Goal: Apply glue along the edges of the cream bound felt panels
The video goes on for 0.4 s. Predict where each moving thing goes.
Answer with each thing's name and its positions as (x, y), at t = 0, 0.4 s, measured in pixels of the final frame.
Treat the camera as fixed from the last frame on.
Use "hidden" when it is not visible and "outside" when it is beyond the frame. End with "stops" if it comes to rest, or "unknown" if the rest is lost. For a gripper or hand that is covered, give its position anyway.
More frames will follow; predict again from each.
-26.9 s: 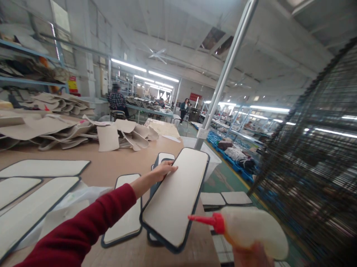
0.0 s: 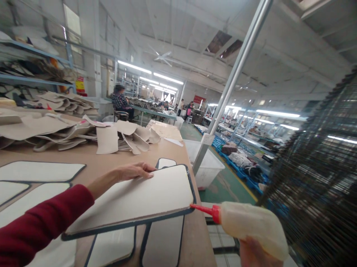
cream felt panel with dark binding: (137, 199) (140, 210)

